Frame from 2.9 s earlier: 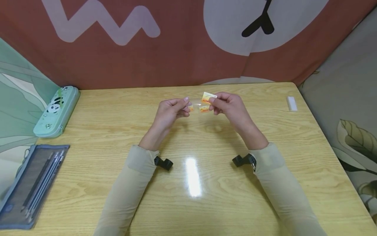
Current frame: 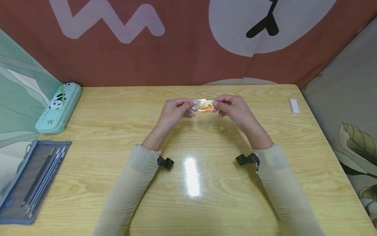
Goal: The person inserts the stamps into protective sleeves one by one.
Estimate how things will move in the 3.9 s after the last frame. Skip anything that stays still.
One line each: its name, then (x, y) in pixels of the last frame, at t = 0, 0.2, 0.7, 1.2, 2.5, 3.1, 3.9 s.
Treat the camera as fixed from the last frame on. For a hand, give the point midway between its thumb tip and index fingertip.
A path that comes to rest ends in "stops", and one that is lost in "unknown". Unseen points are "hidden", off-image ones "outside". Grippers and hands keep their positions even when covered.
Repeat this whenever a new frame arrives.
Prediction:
yellow and orange stamp: (207, 105) (207, 105) (205, 107) (204, 107) (206, 109) (212, 107) (229, 105)
clear plastic stamp sleeve: (201, 105) (203, 105) (203, 107) (203, 107) (205, 109) (211, 107) (229, 105)
left hand: (196, 103) (199, 104) (200, 106) (199, 106) (204, 110) (208, 108) (212, 104)
right hand: (215, 103) (215, 103) (212, 105) (211, 106) (214, 110) (220, 107) (237, 103)

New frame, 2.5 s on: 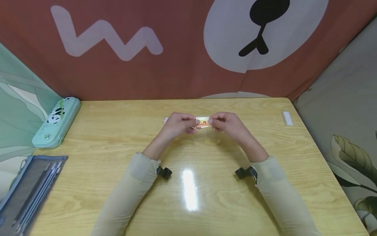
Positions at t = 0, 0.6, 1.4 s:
yellow and orange stamp: (203, 121) (208, 119) (224, 117)
clear plastic stamp sleeve: (202, 121) (208, 119) (224, 117)
left hand: (201, 121) (204, 119) (208, 116)
right hand: (211, 122) (216, 119) (233, 115)

